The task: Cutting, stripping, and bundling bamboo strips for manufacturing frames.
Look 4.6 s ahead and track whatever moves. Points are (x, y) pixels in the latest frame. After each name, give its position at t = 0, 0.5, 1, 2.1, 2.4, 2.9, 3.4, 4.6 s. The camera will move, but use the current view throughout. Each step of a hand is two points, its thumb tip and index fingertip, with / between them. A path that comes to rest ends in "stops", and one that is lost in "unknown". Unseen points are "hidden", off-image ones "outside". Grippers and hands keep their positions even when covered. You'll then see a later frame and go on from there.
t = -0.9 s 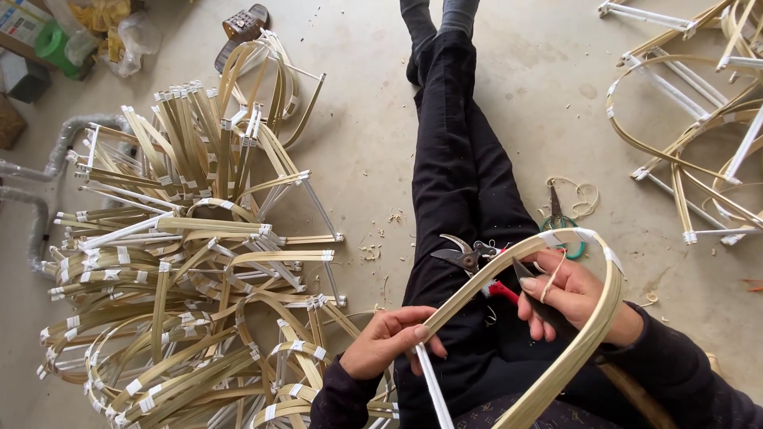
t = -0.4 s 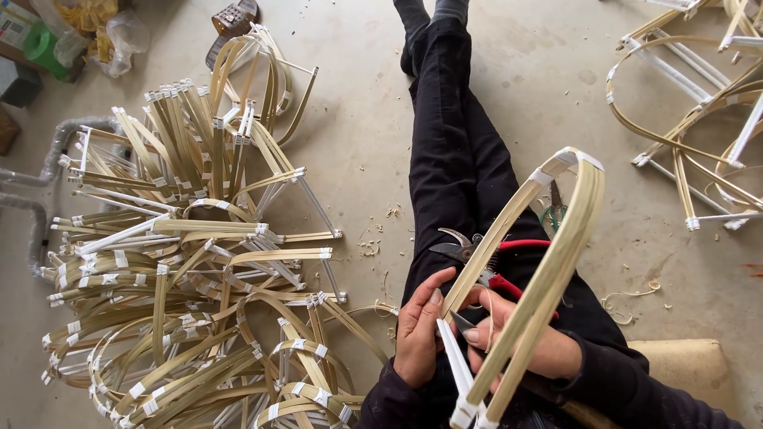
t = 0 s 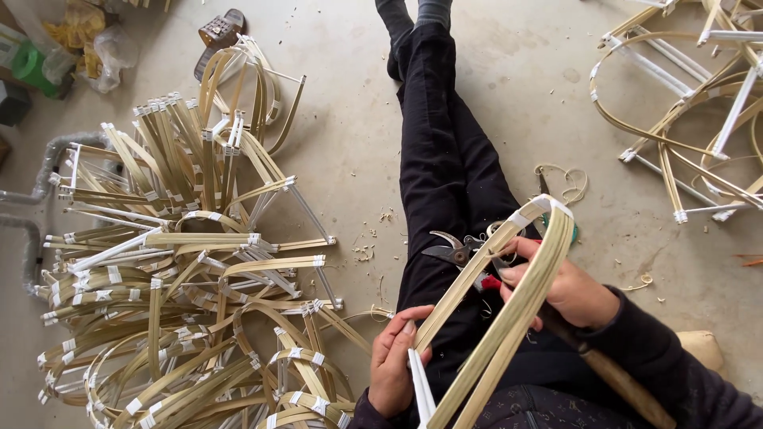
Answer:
arched bamboo frame with white bindings: (525, 292) (501, 291) (497, 297) (526, 351) (498, 372) (541, 304) (510, 335) (499, 346)
dark-bladed knife with wooden handle: (566, 334) (550, 347) (536, 357) (477, 367) (489, 367) (475, 399) (497, 384) (512, 390)
left hand: (410, 322)/(430, 310) (405, 325)/(425, 312) (401, 330)/(421, 317) (436, 378)/(455, 379) (415, 414)/(432, 416) (440, 386)/(457, 381) (424, 425)/(441, 420) outside
right hand: (506, 272)/(487, 255) (489, 297)/(469, 279) (488, 300)/(472, 287) (482, 371)/(463, 346) (489, 371)/(476, 352) (471, 401)/(454, 373) (493, 381)/(481, 368) (498, 378)/(490, 371)

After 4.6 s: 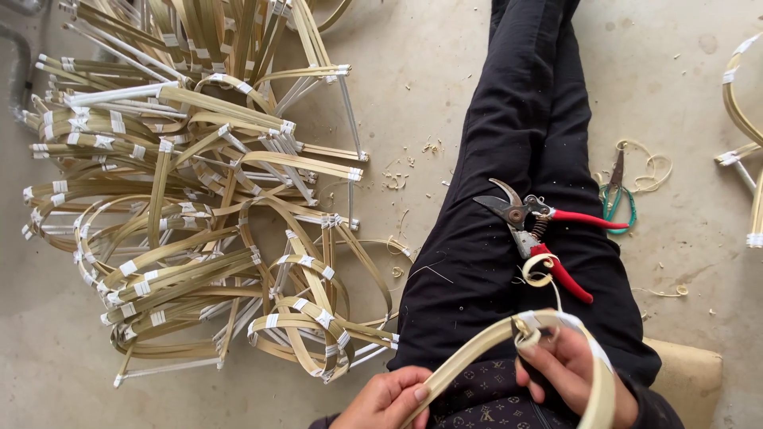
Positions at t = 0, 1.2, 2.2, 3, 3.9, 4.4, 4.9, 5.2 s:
arched bamboo frame with white bindings: (542, 319) (536, 340) (524, 236) (554, 241) (555, 246) (565, 273) (519, 277) (490, 267)
dark-bladed knife with wooden handle: (539, 363) (514, 349) (519, 312) (540, 334) (530, 318) hidden hidden hidden
left hand: (427, 391)/(443, 389) (479, 342)/(496, 336) (455, 275)/(468, 248) (484, 300)/(497, 274) (482, 302)/(496, 279) (476, 290)/(497, 271) stops
right hand: (528, 348)/(518, 338) (518, 370)/(517, 314) (525, 339)/(513, 290) (515, 313)/(494, 264) (515, 313)/(507, 265) (520, 305)/(515, 259) (514, 301)/(506, 245) (516, 288)/(503, 254)

